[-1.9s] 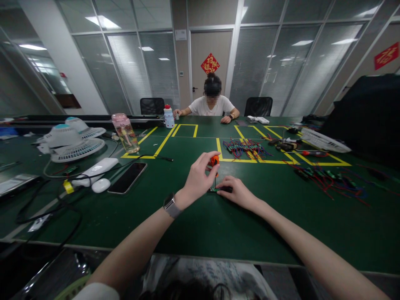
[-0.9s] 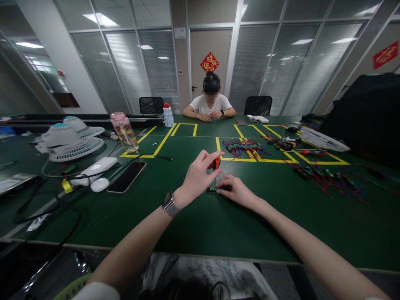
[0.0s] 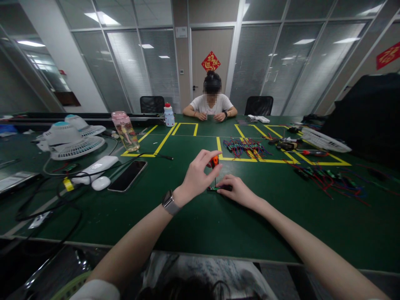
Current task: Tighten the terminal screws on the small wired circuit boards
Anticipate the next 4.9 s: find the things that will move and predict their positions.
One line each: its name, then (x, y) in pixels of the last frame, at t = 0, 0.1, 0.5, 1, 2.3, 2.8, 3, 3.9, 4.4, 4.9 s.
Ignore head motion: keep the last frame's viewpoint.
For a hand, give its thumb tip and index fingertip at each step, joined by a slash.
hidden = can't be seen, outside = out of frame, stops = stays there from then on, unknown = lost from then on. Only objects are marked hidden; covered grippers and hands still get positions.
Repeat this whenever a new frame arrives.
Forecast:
left hand: (220, 165)/(223, 153) (218, 164)/(222, 151) (214, 161)/(219, 147) (216, 161)/(220, 151) (217, 161)/(219, 154) (217, 163)/(222, 150) (219, 165)/(219, 153) (212, 157)/(218, 151) (213, 159)/(220, 152) (216, 161)/(219, 154)

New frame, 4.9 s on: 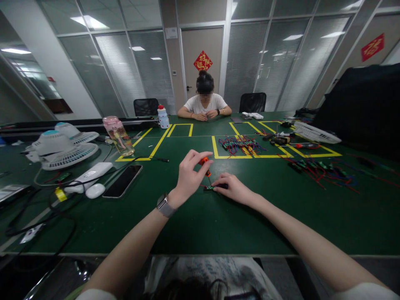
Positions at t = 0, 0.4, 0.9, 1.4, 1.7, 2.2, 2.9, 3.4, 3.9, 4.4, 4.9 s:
left hand: (209, 160)/(212, 153) (208, 160)/(210, 156) (208, 157)/(210, 149) (207, 156)/(210, 152) (206, 156)/(211, 150) (206, 155)/(210, 149) (201, 151)/(207, 151) (203, 152)/(208, 152) (204, 152)/(210, 151) (201, 151)/(206, 149) (198, 150)/(202, 153)

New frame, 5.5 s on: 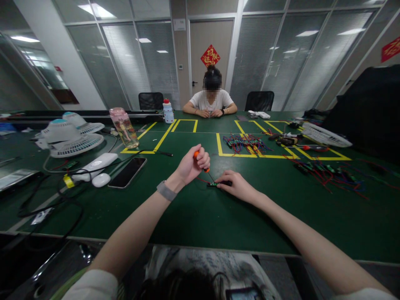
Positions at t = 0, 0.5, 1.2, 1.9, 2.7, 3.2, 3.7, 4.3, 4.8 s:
orange and black screwdriver: (204, 166) (204, 166) (210, 163) (214, 163) (216, 163) (215, 163) (214, 162) stops
left hand: (202, 146)/(196, 160) (202, 145)/(196, 160) (214, 152)/(215, 144) (218, 159)/(221, 148) (219, 161)/(223, 146) (219, 160)/(223, 146) (217, 158)/(222, 146) stops

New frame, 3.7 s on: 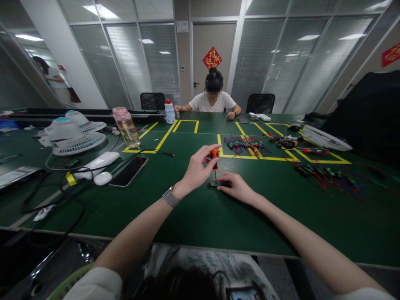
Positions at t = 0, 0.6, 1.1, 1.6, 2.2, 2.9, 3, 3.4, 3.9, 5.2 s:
left hand: (218, 159)/(223, 146) (217, 159)/(222, 144) (218, 160)/(221, 147) (214, 156)/(218, 142) (216, 156)/(220, 145) (212, 151)/(214, 146) (210, 149)/(214, 141) (215, 152)/(217, 149) (214, 153)/(219, 149) (211, 151)/(216, 143)

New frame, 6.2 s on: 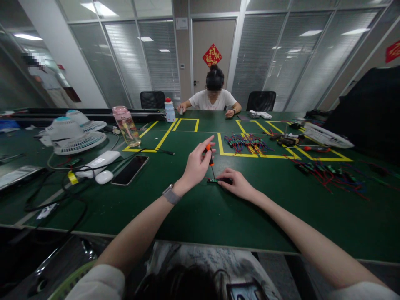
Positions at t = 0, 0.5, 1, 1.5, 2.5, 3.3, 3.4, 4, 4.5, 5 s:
left hand: (212, 152)/(216, 138) (213, 152)/(214, 137) (215, 154)/(216, 145) (214, 153)/(217, 145) (218, 154)/(217, 151) (210, 150)/(217, 141) stops

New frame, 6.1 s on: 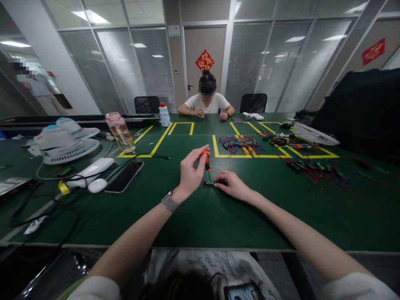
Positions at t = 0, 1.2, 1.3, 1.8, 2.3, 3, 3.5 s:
left hand: (206, 156)/(211, 147) (207, 156)/(211, 146) (209, 157)/(211, 149) (209, 156)/(211, 148) (212, 159)/(219, 147) (210, 158)/(214, 149) (208, 156)/(212, 143)

